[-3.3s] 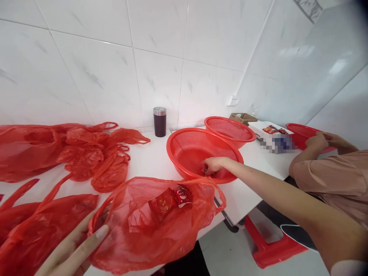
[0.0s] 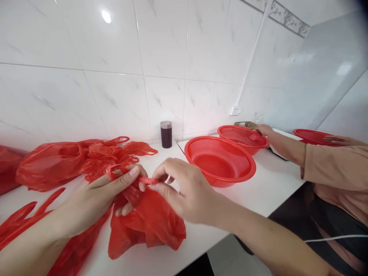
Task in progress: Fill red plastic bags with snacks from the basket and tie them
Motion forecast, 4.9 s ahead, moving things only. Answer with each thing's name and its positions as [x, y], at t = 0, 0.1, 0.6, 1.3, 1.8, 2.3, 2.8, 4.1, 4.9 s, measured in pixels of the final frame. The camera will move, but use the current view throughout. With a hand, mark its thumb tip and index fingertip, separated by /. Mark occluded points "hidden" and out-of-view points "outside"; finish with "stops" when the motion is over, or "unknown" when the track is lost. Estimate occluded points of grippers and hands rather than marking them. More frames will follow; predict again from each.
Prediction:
red plastic bag: [147, 219] [137, 224] [151, 234] [149, 228] [156, 223] [156, 224] [163, 222] [156, 235] [139, 244]
left hand: [136, 174]/[140, 189] [135, 175]/[139, 192] [135, 199]/[149, 199] [127, 207]/[129, 219] [125, 214]/[128, 221] [114, 217]/[118, 205] [151, 223]/[155, 214] [129, 229]/[125, 244] [131, 224]/[132, 225]
right hand: [152, 192]/[150, 197] [148, 206]/[147, 215] [148, 198]/[143, 190] [161, 212]/[172, 205] [178, 202]/[185, 203] [184, 202]/[190, 200] [178, 203]/[184, 203] [184, 205]/[188, 202] [186, 191]/[185, 186]

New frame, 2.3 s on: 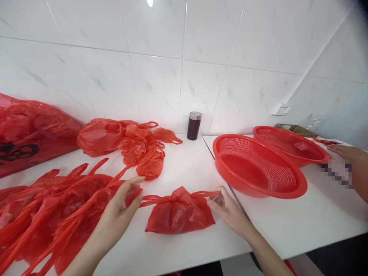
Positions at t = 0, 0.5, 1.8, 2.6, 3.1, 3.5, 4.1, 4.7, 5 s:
red plastic bag: [180, 213] [185, 213] [177, 223] [164, 227] [120, 214] [125, 224] [112, 221] hidden hidden
tied red snack bag: [92, 222] [92, 222] [92, 222] [92, 222] [92, 222] [79, 225] [79, 263] hidden hidden
left hand: [144, 196]/[147, 184] [174, 210]/[177, 202] [154, 209]/[149, 220] [158, 206]/[158, 207] [116, 217]/[111, 196] [121, 206]/[119, 204] [83, 226]/[77, 230] unknown
right hand: [209, 200]/[215, 200] [201, 199]/[207, 200] [207, 202]/[211, 200] [212, 189]/[210, 183] [151, 178]/[151, 174] [164, 179]/[165, 178] [163, 183]/[164, 180] outside outside

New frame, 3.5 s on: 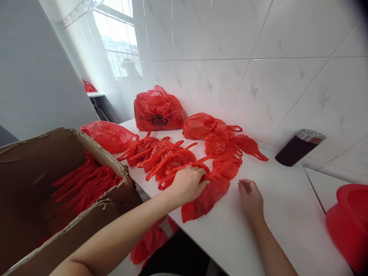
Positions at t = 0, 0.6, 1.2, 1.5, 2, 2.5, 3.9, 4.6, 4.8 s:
red plastic bag: [206, 195] [210, 188] [41, 189] [43, 213] [43, 221] hidden hidden hidden hidden
tied red snack bag: [184, 175] [189, 196] [20, 202] [30, 225] [32, 232] hidden hidden hidden hidden
tied red snack bag: [174, 162] [174, 162] [174, 162] [174, 162] [174, 162] [176, 162] [46, 177] hidden hidden
tied red snack bag: [161, 155] [161, 155] [161, 155] [161, 155] [161, 155] [161, 155] [161, 155] [159, 157] [159, 166]
left hand: [208, 181]/[205, 178] [195, 177]/[189, 177] [43, 180]/[43, 180] [56, 196]/[55, 193] [75, 193]/[74, 191] [177, 159]/[173, 156] [62, 154]/[58, 154] [159, 141]/[157, 146] [165, 159]/[161, 158]
right hand: [240, 184]/[239, 183] [237, 187]/[237, 185] [124, 189]/[119, 179] [127, 192]/[120, 183] [128, 190]/[118, 182] [129, 194]/[119, 182] [131, 189]/[118, 181] [129, 192]/[119, 180] [129, 193]/[119, 182]

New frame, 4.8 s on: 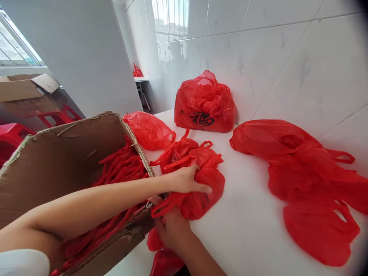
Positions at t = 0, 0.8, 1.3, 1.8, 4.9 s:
tied red snack bag: [198, 192] [82, 156] [88, 164] hidden hidden
tied red snack bag: [204, 159] [204, 159] [204, 159] [199, 169] [94, 186]
left hand: [210, 186]/[201, 176] [88, 157]/[85, 156] [101, 142]/[99, 140] [203, 164]/[198, 160] [108, 175]/[107, 174]
right hand: [156, 216]/[148, 197] [160, 211]/[149, 199] [161, 211]/[148, 199] [162, 216]/[149, 197] [162, 210]/[153, 200]

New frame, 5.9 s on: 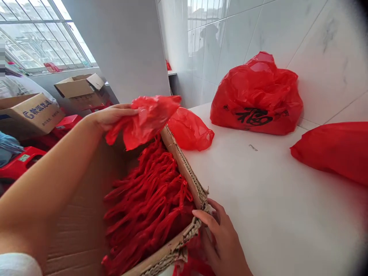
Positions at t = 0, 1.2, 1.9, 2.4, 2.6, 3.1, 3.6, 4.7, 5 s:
left hand: [141, 112]/[145, 113] [299, 142]/[283, 134] outside unknown
right hand: [208, 230]/[194, 211] [320, 266]/[302, 237] unknown

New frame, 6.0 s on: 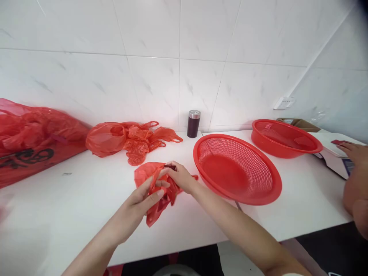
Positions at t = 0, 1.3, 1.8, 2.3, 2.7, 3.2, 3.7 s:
red plastic bag: [156, 188] [145, 194] [128, 203] [132, 197] [138, 193] [141, 181] [168, 196]
red and yellow snack packets: [170, 172] hidden [143, 223] [149, 201] [148, 199] [146, 196] [174, 194]
left hand: [163, 187]/[164, 168] [108, 171]/[109, 175] [84, 185]/[91, 170] [82, 191]/[90, 189] [102, 169]/[115, 160] [74, 145]/[84, 147] [122, 241]/[143, 180]
right hand: [165, 169]/[162, 170] [137, 150]/[134, 149] [167, 208]/[161, 207] [186, 174]/[176, 172] [170, 161]/[167, 159] [185, 140]/[185, 142] [191, 133]/[185, 135]

